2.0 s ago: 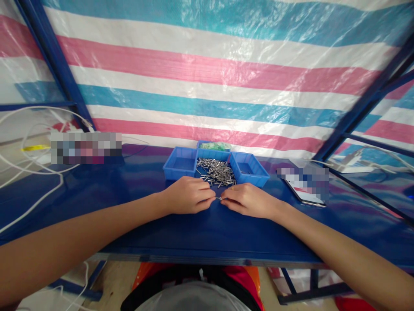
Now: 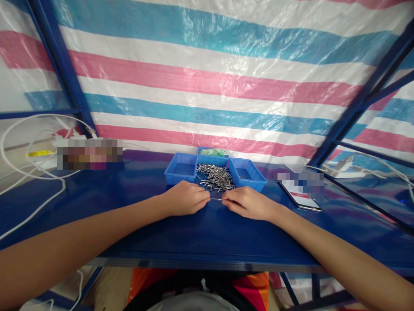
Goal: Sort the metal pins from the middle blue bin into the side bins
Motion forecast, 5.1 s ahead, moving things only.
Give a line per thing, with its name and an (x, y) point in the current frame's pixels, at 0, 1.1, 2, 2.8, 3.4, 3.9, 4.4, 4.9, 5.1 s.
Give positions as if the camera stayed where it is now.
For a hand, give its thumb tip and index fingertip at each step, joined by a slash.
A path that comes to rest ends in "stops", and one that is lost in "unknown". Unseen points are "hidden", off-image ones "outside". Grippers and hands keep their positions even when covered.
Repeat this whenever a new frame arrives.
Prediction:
thin silver metal pin: (216, 200) (216, 198) (247, 170) hidden hidden hidden hidden hidden hidden
left hand: (209, 200)/(203, 201) (210, 200)/(206, 201) (206, 199)/(203, 199) (206, 199)/(203, 199) (205, 200)/(203, 199) (206, 200)/(204, 199) (209, 202)/(212, 197) (211, 204)/(209, 201) (211, 203)/(208, 203)
right hand: (224, 204)/(224, 207) (225, 201)/(220, 200) (250, 171)/(250, 174) (225, 199)/(215, 195) (226, 199)/(217, 197) (227, 197)/(221, 197) (227, 204)/(220, 205) stops

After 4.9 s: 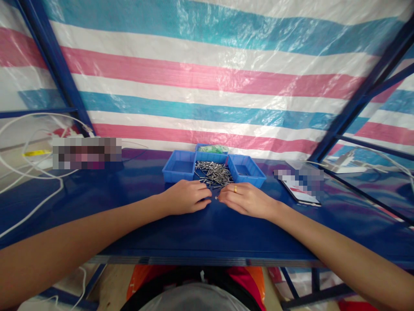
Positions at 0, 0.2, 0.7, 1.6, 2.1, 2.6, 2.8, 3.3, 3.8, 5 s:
left hand: (209, 201)/(207, 198) (209, 200)/(206, 200) (207, 198)/(203, 199) (211, 202)/(209, 198) (213, 203)/(209, 201) (213, 202)/(212, 200) (214, 206)/(215, 206) (207, 203)/(206, 205) (208, 201)/(204, 202) (206, 198)/(202, 199)

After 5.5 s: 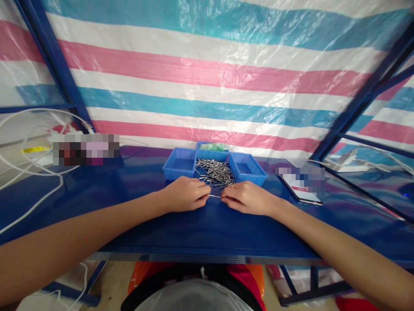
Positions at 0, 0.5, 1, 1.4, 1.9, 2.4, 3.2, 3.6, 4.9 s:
left hand: (207, 196)/(203, 197) (207, 195)/(203, 196) (207, 195)/(204, 196) (213, 203)/(210, 200) (209, 198)/(205, 198) (208, 198)/(202, 198) (217, 202)/(216, 199) (211, 206)/(214, 206) (212, 196)/(208, 197)

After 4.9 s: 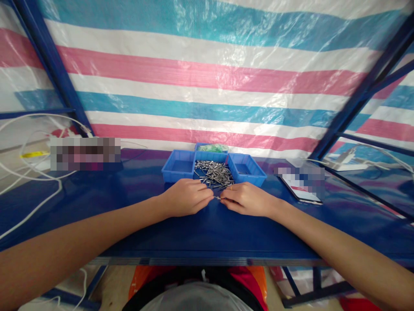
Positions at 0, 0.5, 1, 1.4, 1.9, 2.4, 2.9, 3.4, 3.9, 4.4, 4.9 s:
thin silver metal pin: (217, 198) (215, 195) (214, 197) (213, 196) (213, 196) (217, 190) (240, 167) hidden hidden hidden hidden
left hand: (211, 198)/(207, 198) (209, 197)/(202, 199) (208, 197)/(202, 199) (203, 197)/(198, 201) (205, 199)/(201, 201) (205, 197)/(200, 199) stops
right hand: (223, 201)/(222, 203) (224, 199)/(223, 200) (222, 200)/(224, 203) (222, 196)/(225, 200) (222, 197)/(223, 201) (225, 192)/(224, 195) (242, 168)/(242, 170) (248, 165)/(249, 167) (225, 194)/(216, 192) (224, 192)/(211, 187) (223, 194)/(210, 191)

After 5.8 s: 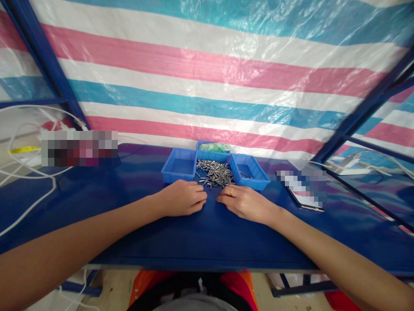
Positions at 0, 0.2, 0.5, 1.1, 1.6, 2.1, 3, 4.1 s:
left hand: (204, 202)/(199, 202) (204, 202)/(199, 202) (204, 202)/(199, 202) (207, 200)/(209, 194) (210, 205)/(204, 205) stops

